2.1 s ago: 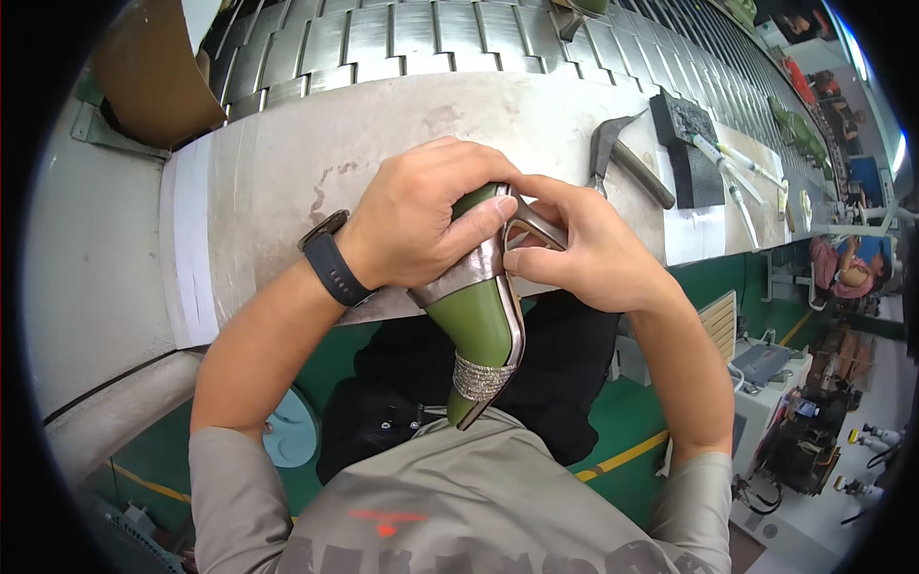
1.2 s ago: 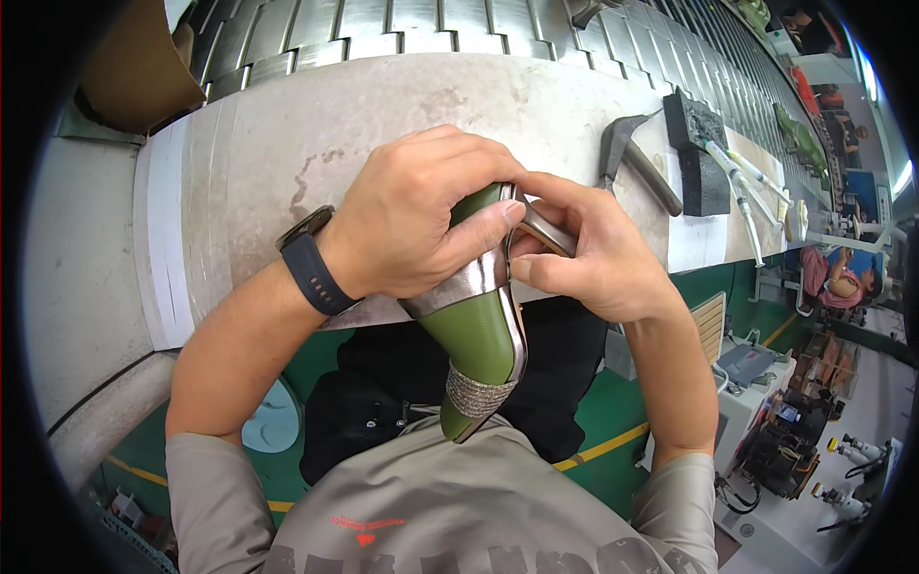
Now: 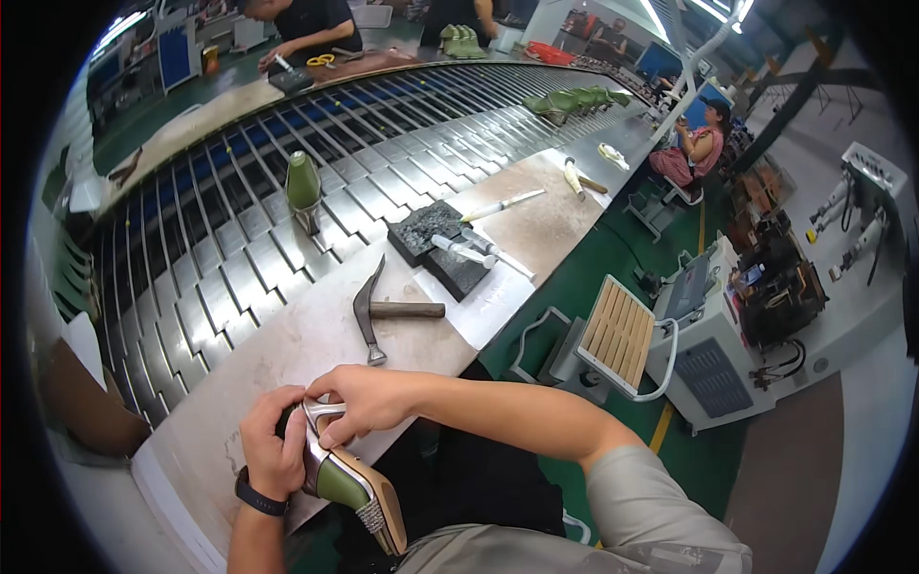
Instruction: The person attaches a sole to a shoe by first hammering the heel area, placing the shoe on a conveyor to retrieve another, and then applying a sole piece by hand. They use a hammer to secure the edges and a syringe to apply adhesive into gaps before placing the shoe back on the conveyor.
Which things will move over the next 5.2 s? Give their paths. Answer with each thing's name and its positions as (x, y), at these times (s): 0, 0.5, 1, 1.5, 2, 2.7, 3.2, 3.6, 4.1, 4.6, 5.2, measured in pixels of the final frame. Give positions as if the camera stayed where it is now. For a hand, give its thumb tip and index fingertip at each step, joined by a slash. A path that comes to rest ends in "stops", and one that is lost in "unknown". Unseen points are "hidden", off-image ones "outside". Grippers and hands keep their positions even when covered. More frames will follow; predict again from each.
silver high-heeled sandal on green last: (339, 474) (340, 458) (344, 465) (344, 463) (344, 463) (345, 463) (342, 462) (338, 465) (349, 461) (283, 488) (154, 523)
large glue syringe with green tip: (462, 251) (462, 251) (382, 388) (373, 473) (370, 464) (380, 469) (395, 458) (486, 254) (467, 244) stops
left hand: (298, 411)/(300, 392) (294, 400)/(291, 385) (292, 405)/(287, 388) (299, 404)/(293, 386) (298, 404)/(293, 386) (300, 406)/(294, 386) (295, 403)/(292, 385) (294, 407)/(291, 391) (303, 401)/(298, 382) (276, 502)/(266, 468) (134, 510)/(106, 504)
right hand: (329, 444)/(315, 410) (458, 303)/(466, 282) (439, 489)/(378, 349) (446, 560)/(362, 468) (438, 510)/(382, 453) (458, 514)/(398, 458) (488, 499)/(409, 448) (526, 227)/(477, 234) (407, 504)/(397, 430) (360, 547)/(318, 466) (310, 319)/(323, 308)

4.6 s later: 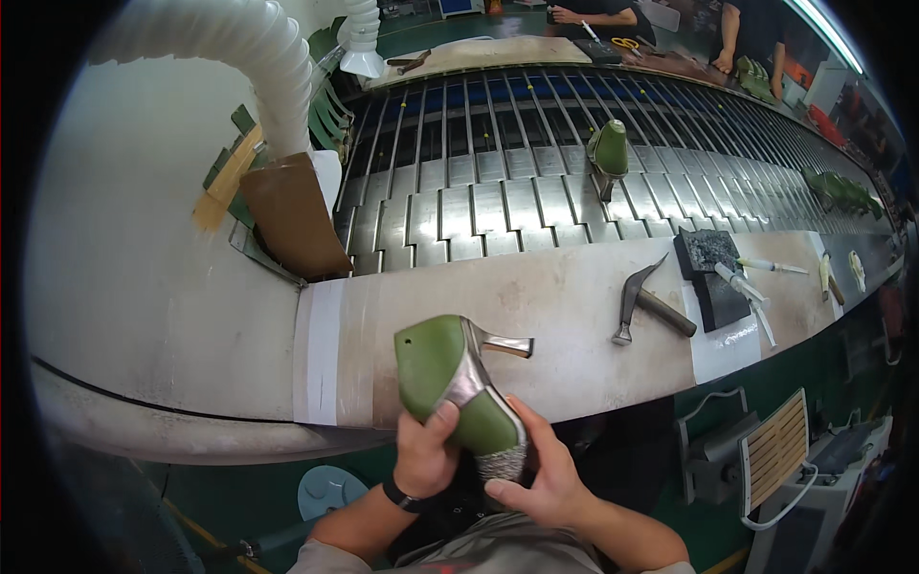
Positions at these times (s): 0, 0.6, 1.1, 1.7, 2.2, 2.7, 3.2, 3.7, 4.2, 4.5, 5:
silver high-heeled sandal on green last: (462, 395) (292, 344) (281, 322) (281, 322) (281, 322) (281, 322) (281, 322) (281, 322) (294, 334) (345, 282) (382, 204)
silver sandal upper on green last: hidden hidden hidden hidden hidden (342, 138) (348, 129) (453, 289) (481, 348) stops
tan sole with silver heel: hidden hidden hidden hidden (583, 226) (563, 254) (562, 252) (602, 276) (606, 280) (605, 278) (598, 276)
left hand: (448, 402)/(457, 369) (279, 323)/(250, 303) (396, 211)/(381, 192) (355, 213)/(353, 209) (559, 273)/(556, 269) (350, 144)/(310, 156) (360, 143)/(322, 148) (452, 321)/(416, 266) (312, 340)/(290, 330) (354, 286)/(356, 273) (364, 181)/(383, 194)
right hand: (485, 483)/(510, 397) (574, 273)/(589, 270) (569, 269)/(580, 264) (564, 270)/(575, 267) (565, 266)/(570, 229) (564, 316)/(564, 283) (550, 308)/(554, 278) (604, 313)/(618, 283) (614, 317)/(622, 293) stops

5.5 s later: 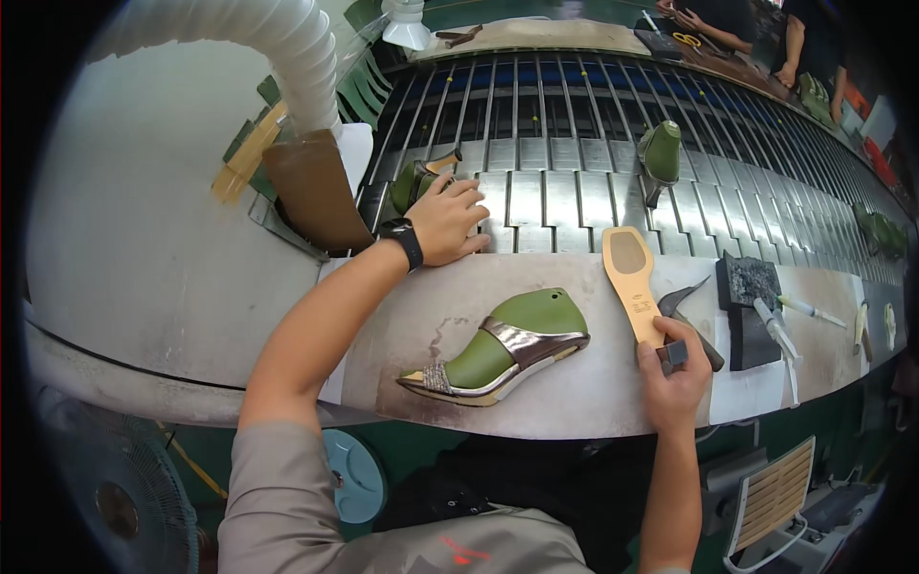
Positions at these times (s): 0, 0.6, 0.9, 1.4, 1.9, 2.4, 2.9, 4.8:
silver sandal upper on green last: (498, 349) (498, 349) (499, 348) (483, 387) (522, 429) (531, 429) (525, 430) (559, 437)
tan sole with silver heel: (636, 293) (639, 300) (616, 316) (610, 334) stops
left hand: (487, 234)/(486, 208) (455, 221)/(452, 220) (443, 401)/(438, 355) (434, 437)/(435, 406) (492, 503)/(506, 507) (487, 488)/(494, 467) (470, 455)/(479, 455) (481, 453)/(486, 449)
right hand: (643, 345)/(658, 322) (647, 341)/(661, 324) (590, 366)/(610, 354) (516, 459)/(531, 426) (535, 472)/(543, 457) (513, 503)/(546, 450) (511, 501)/(543, 450) (538, 473)/(537, 443)

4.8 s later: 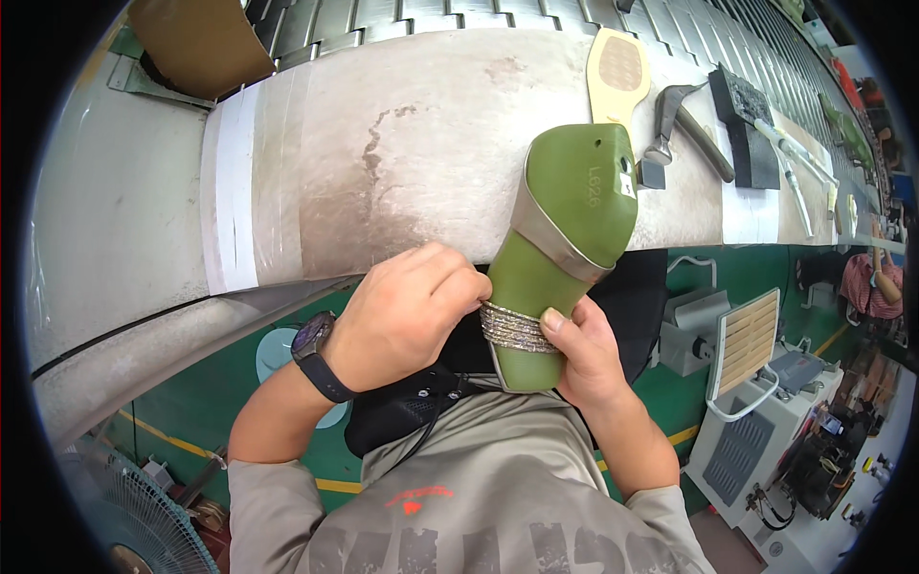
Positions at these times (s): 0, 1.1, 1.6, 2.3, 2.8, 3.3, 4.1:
silver sandal upper on green last: (557, 258) (434, 211) (439, 191) (474, 182) (482, 180) stops
left hand: (463, 298)/(473, 288) (464, 306)/(497, 226) (495, 262)/(530, 156) (514, 233)/(553, 158) (508, 216)/(550, 155) (512, 216)/(555, 153) (500, 217)/(565, 142)
right hand: (544, 311)/(526, 272) (515, 255)/(513, 241) (521, 262)/(521, 209) (526, 272)/(549, 242) (515, 234)/(523, 229) (520, 229)/(527, 233) (517, 217)/(538, 232)

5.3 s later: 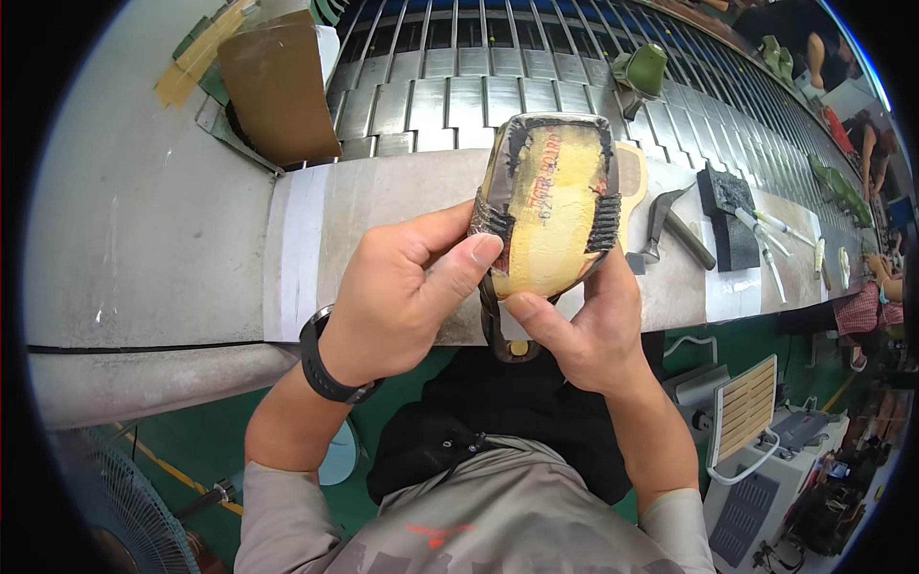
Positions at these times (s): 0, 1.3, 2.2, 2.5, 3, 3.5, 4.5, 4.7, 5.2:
silver sandal upper on green last: (543, 230) (507, 219) (516, 258) (517, 298) (523, 357) (534, 355) (590, 339) (587, 294) (607, 278)
tan sole with silver heel: (630, 187) (630, 187) (585, 382) (590, 426) (544, 402) (545, 405) (602, 375) (637, 325) (646, 309)
left hand: (490, 234)/(515, 211) (462, 174)/(490, 143) (513, 200)/(528, 116) (525, 268)/(550, 165) (519, 464)/(588, 246) (547, 477)/(597, 264) (621, 313)/(654, 225) (611, 176)/(661, 174) (629, 263)/(657, 171)
right hand: (508, 293)/(544, 214) (615, 177)/(576, 174) (598, 367)/(576, 352) (575, 428)/(552, 416) (536, 422)/(525, 430) (539, 422)/(525, 430) (608, 398)/(568, 380) (652, 318)/(597, 310) (658, 301)/(610, 308)

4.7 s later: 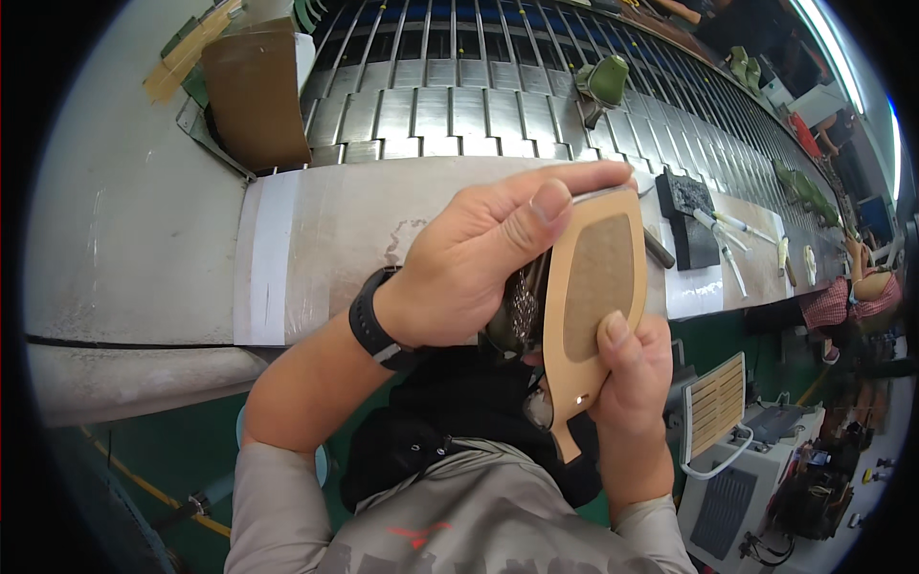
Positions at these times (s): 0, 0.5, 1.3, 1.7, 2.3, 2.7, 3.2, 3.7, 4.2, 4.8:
silver sandal upper on green last: (543, 287) (562, 272) (459, 342) (462, 328) (452, 305) (442, 289) (470, 288) (575, 272) (501, 283) (499, 256)
tan sole with silver heel: (592, 313) (596, 299) (450, 402) (440, 377) (435, 354) (430, 326) (467, 331) (568, 305) (532, 290) (521, 276)
left hand: (560, 171)/(613, 173) (580, 252)/(608, 170) (431, 336)/(430, 306) (357, 263)/(419, 274) (362, 201)/(374, 219) (337, 171)/(356, 198) (372, 165)/(382, 196) (436, 155)/(507, 191) (515, 142)/(531, 192) (490, 145)/(538, 217)
right hand: (608, 310)/(556, 306) (614, 294)/(568, 302) (445, 434)/(474, 432) (457, 406)/(478, 414) (444, 387)/(475, 390) (444, 351)/(467, 365) (464, 355)/(480, 364) (677, 280)/(649, 254) (551, 313)/(570, 269) (539, 279)/(539, 241)

